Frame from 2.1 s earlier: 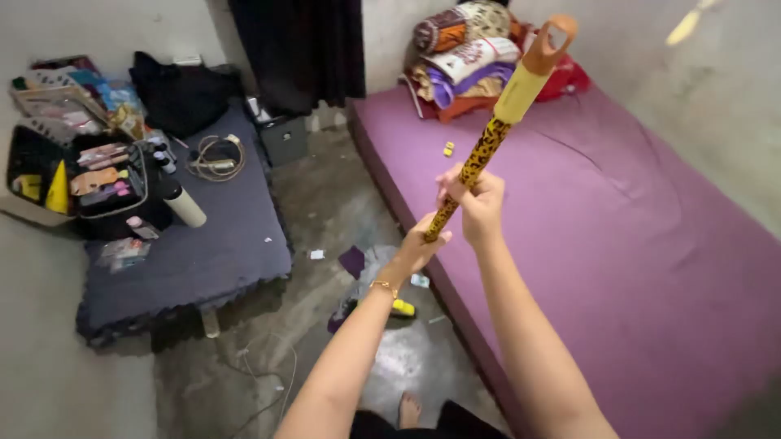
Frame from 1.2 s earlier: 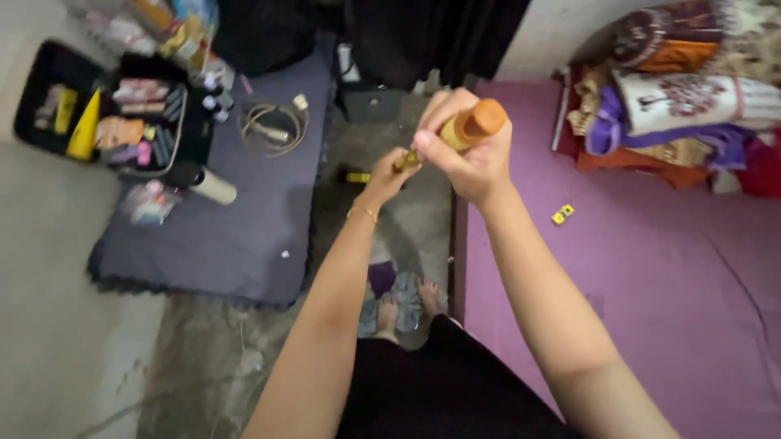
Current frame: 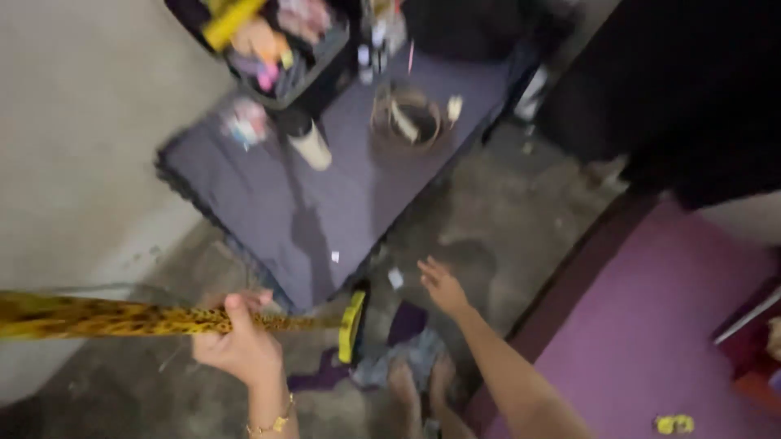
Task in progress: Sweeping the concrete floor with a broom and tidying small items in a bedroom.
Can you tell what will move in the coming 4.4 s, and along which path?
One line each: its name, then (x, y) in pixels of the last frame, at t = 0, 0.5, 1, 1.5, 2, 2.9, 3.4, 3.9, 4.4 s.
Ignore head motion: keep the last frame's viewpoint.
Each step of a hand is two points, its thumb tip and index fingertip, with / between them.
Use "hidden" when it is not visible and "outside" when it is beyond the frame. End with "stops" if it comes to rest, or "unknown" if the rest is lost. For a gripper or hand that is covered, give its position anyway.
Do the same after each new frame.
yellow leopard-print broom: (226, 321) (273, 326) (259, 241) (251, 225) (254, 208) (505, 194) stops
left hand: (232, 290)/(240, 301) (277, 322)/(273, 319) (296, 242)/(275, 232) (295, 248)/(272, 241) (299, 251)/(259, 248) (418, 312)/(404, 290) (423, 301)/(416, 283) (424, 305)/(422, 291) (422, 291)/(420, 282)
right hand: (422, 276)/(420, 261) (411, 296)/(411, 281) (406, 249)/(404, 225) (413, 238)/(410, 212) (426, 226)/(424, 199) (470, 303)/(475, 283) (454, 300)/(458, 283) (448, 296)/(452, 277) (454, 298)/(458, 280)

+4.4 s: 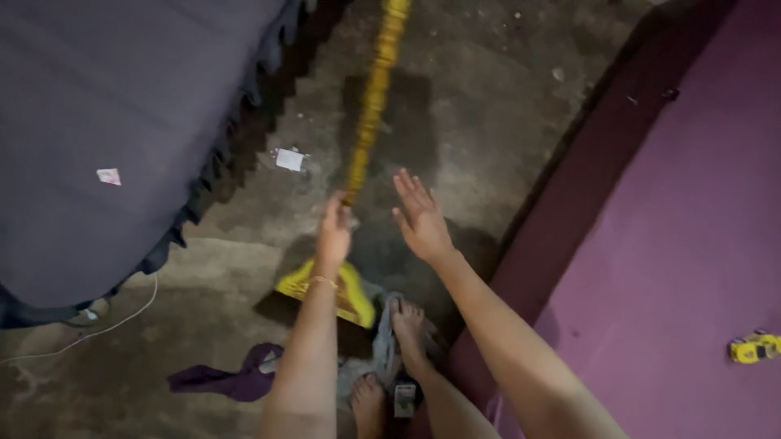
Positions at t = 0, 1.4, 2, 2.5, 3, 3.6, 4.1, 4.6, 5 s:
yellow leopard-print broom: (366, 134) (366, 134) (366, 134) (366, 134) (366, 134) (366, 134) (366, 134) (452, 21) outside
small clear plastic packet with white label: (289, 160) (310, 189) (336, 162) outside outside outside stops
left hand: (347, 208)/(342, 194) (327, 211)/(327, 204) (312, 170)/(320, 160) outside outside outside outside outside outside
right hand: (395, 210)/(396, 176) (357, 190)/(353, 158) (383, 184)/(371, 127) outside outside unknown

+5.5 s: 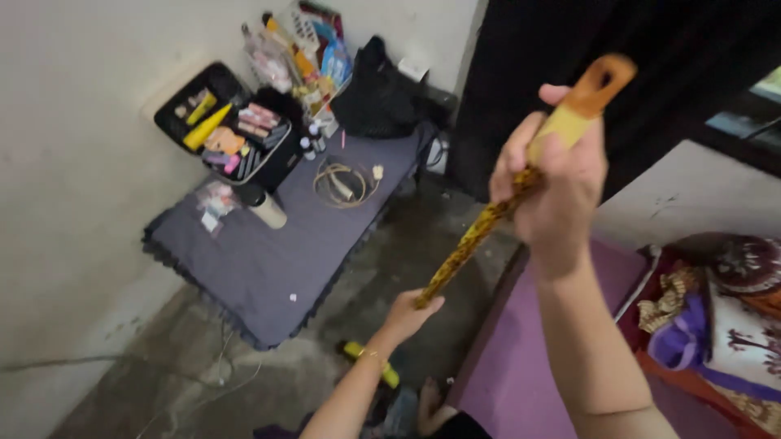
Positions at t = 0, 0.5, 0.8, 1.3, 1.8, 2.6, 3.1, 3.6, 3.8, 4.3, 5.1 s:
yellow leopard-print broom: (449, 268) (516, 216) (501, 245) (471, 205) (352, 211) (336, 239) outside outside outside outside outside
grey and purple cloth: (397, 415) (397, 415) (397, 415) (397, 415) (397, 415) (397, 415) (397, 415) (397, 415) (397, 415) (397, 415) outside
left hand: (441, 301)/(432, 309) (521, 224)/(518, 218) (487, 261)/(478, 262) (479, 199)/(469, 204) (365, 232)/(358, 234) (344, 239)/(334, 243) outside outside outside outside outside
right hand: (545, 135)/(549, 98) (546, 205)/(562, 206) (573, 163)/(576, 169) (576, 154)/(581, 157) (358, 117)/(367, 117) (335, 61)/(343, 86) (298, 418)/(284, 430) outside outside outside outside

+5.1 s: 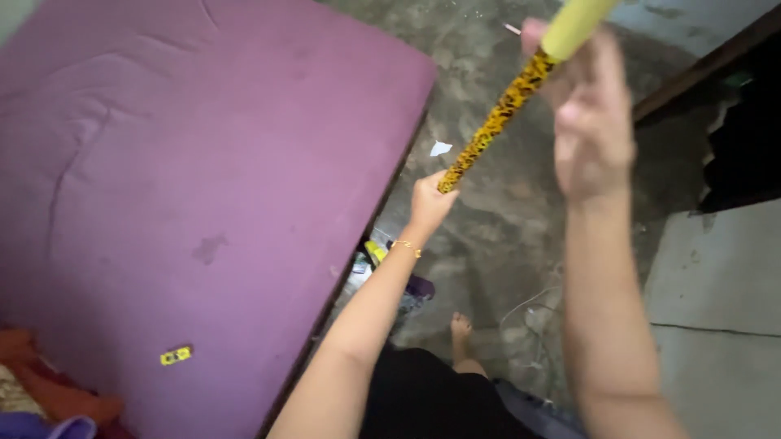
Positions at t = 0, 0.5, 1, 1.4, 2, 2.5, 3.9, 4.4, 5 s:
yellow leopard-print broom: (461, 168) (583, 197) (493, 233) (457, 286) (566, 279) (612, 211) outside outside outside
grey and purple cloth: (409, 295) (408, 386) stops
left hand: (457, 185)/(453, 181) (554, 203)/(551, 197) (487, 244)/(477, 239) (444, 291)/(436, 289) (561, 272)/(553, 264) (582, 209)/(576, 205) outside outside outside
right hand: (540, 120)/(558, 35) (755, 94)/(752, 105) (630, 83)/(619, 100) (548, 218)/(553, 217) (760, 254)/(758, 260) (780, 188)/outside outside outside outside

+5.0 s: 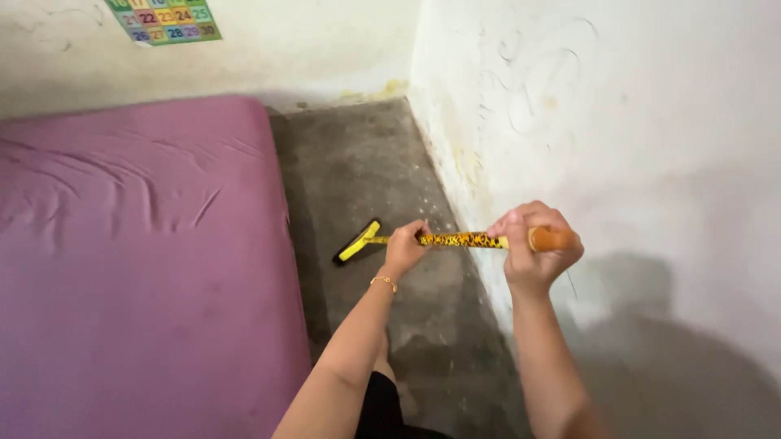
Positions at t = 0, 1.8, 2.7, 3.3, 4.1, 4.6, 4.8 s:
yellow leopard-print broom: (442, 240) outside (250, 4) outside outside (371, 4) (367, 10)
left hand: (431, 242)/(424, 234) outside (251, 65)/(254, 69) (316, 23)/(322, 27) (369, 55)/(371, 54) (376, 53)/(376, 49) (375, 67)/(375, 67)

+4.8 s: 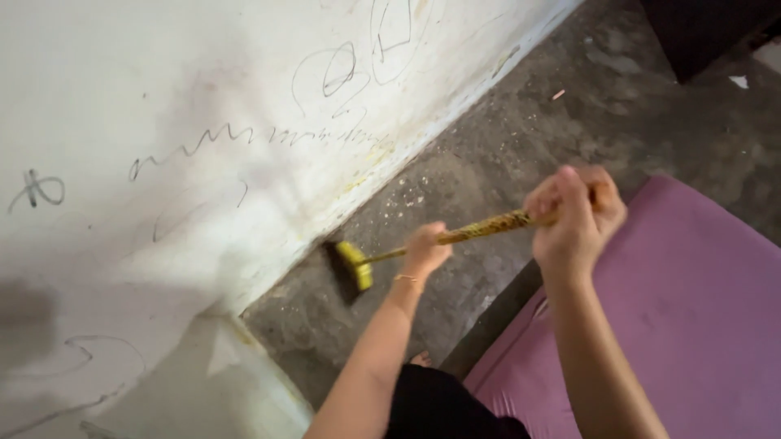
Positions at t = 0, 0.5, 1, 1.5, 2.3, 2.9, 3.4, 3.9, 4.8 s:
yellow leopard-print broom: (454, 237) (496, 216) (526, 260) (538, 198) (584, 65) (667, 31) outside outside outside
left hand: (443, 235)/(440, 237) (493, 215)/(477, 222) (522, 255)/(514, 260) (526, 208)/(509, 216) (573, 115)/(560, 113) (628, 81)/(621, 87) (718, 15)/(707, 21) outside outside
right hand: (558, 177)/(561, 204) (746, 52)/(722, 108) (592, 215)/(594, 241) outside outside outside outside outside outside

